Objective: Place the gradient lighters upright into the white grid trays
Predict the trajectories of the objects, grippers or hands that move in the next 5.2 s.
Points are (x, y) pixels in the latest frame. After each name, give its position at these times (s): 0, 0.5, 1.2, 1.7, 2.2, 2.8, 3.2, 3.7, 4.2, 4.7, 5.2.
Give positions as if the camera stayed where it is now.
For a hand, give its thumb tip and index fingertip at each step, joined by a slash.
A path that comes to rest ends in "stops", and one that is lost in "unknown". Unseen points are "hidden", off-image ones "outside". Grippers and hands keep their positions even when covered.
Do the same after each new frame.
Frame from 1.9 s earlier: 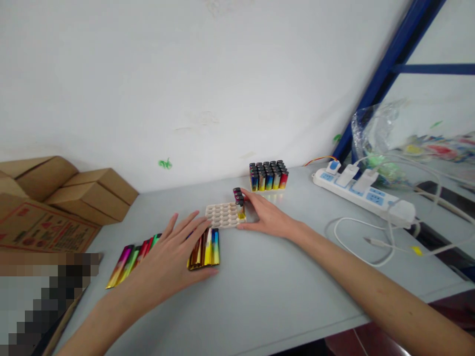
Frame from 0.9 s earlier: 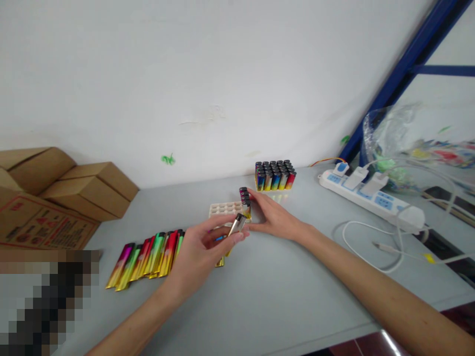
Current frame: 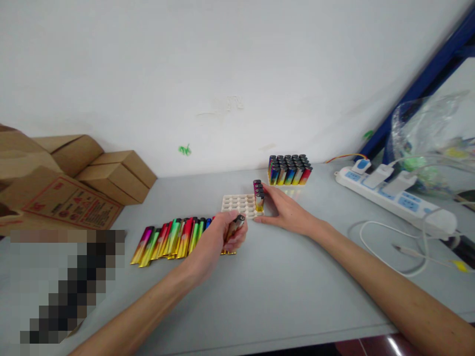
silver-gold gradient lighter: (235, 227) (237, 222) (254, 203) (260, 203) (262, 206) stops
blue-gold gradient lighter: (236, 237) (236, 237) (236, 237) (236, 237) (236, 237) (236, 237) (254, 250) (255, 245) (249, 221) (237, 233) (241, 225)
left hand: (240, 210)/(234, 238) (243, 204)/(247, 228) (265, 205)/(257, 201) (267, 207)/(260, 201) (268, 206)/(255, 197) (235, 263)/(242, 242) (252, 248)/(246, 247) (256, 243)/(250, 246) (257, 224)/(259, 229) (253, 227)/(240, 246) (257, 223)/(250, 234)

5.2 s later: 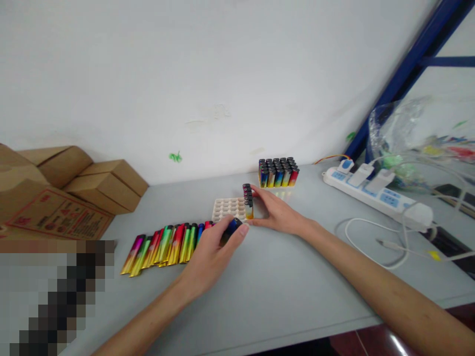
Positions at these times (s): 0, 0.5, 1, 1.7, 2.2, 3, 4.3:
blue-gold gradient lighter: (231, 228) (236, 196) (238, 196) stops
bunch of colorful gradient lighters: (172, 245) (172, 245) (172, 245) (172, 245) (172, 245) (181, 248) (218, 254)
left hand: (245, 226)/(240, 237) (242, 196)/(241, 193) (244, 196)/(241, 193) (220, 202)/(220, 188) (158, 267)/(155, 233) (178, 269)/(179, 227) (217, 271)/(219, 232)
right hand: (248, 225)/(247, 185) (249, 229)/(247, 187) (249, 229)/(247, 187) (248, 222)/(248, 184) (235, 246)/(237, 220) (197, 284)/(192, 239) (236, 287)/(221, 241)

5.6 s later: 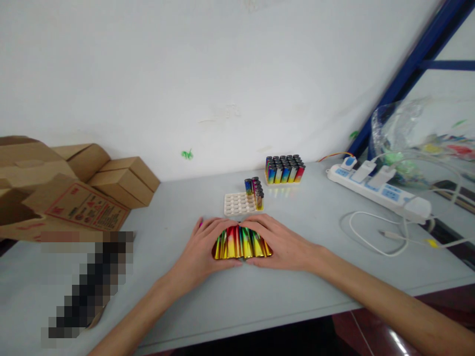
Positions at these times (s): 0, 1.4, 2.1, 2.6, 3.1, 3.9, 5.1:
red-gold gradient lighter: hidden hidden (279, 233) (272, 222) (224, 191) (215, 211) (216, 209)
left hand: (240, 263)/(237, 227) (234, 256)/(232, 223) (206, 229)/(212, 216) (195, 221)/(196, 210) (230, 183)/(238, 196) (227, 202)/(215, 219) (229, 201)/(216, 220)
right hand: (249, 265)/(239, 225) (258, 248)/(249, 223) (265, 235)/(268, 214) (273, 227)/(274, 210) (255, 201)/(267, 197) (275, 172)/(268, 181) (268, 179)/(262, 183)

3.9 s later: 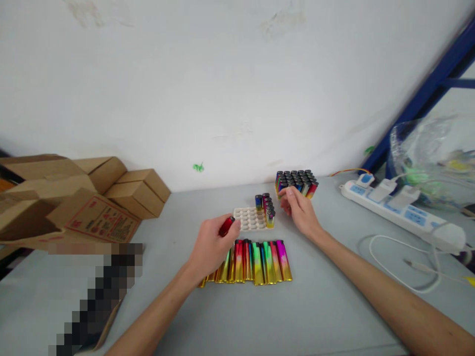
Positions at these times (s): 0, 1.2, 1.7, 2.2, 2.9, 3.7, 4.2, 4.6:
red-gold gradient lighter: (226, 227) (226, 225) (239, 208) (235, 208) (235, 213) (257, 206) stops
left hand: (239, 220)/(226, 238) (240, 219)/(226, 238) (249, 205)/(248, 205) (250, 202)/(236, 218) (251, 208)/(238, 222) (264, 206)/(261, 202) (263, 205)/(269, 196) (270, 241)/(268, 231)
right hand: (288, 189)/(279, 197) (280, 196)/(273, 198) (269, 231)/(266, 195) (268, 227)/(265, 196) (268, 230)/(265, 195) stops

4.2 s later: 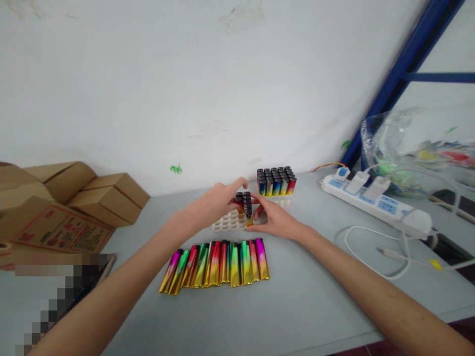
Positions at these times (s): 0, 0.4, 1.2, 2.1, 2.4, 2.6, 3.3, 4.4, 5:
magenta-gold gradient lighter: (262, 258) (262, 258) (267, 258) (257, 246) (247, 242) (242, 239) (223, 245) (234, 209) (240, 207)
left hand: (241, 205)/(247, 195) (243, 240)/(243, 231) (274, 280)/(274, 261) (255, 265)/(273, 250) (253, 247)/(255, 222) (252, 241)/(248, 220) (240, 238)/(226, 257) (239, 209)/(237, 204) (243, 208)/(239, 199)

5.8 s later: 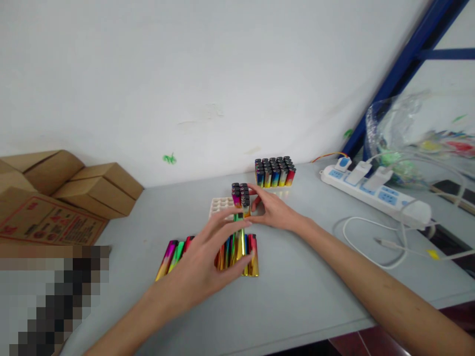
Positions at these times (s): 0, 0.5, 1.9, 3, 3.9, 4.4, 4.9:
green-gold gradient lighter: (240, 240) (231, 229) (214, 219) (237, 204) stops
pinkish-red gold gradient lighter: (254, 255) (254, 255) (254, 255) (254, 255) (235, 223) (221, 226) (207, 232)
left hand: (244, 254)/(251, 228) (237, 235)/(238, 217) (221, 216)/(221, 219) (239, 209)/(239, 197) (244, 241)/(251, 217) (231, 228)/(231, 221) (221, 222)/(208, 247)

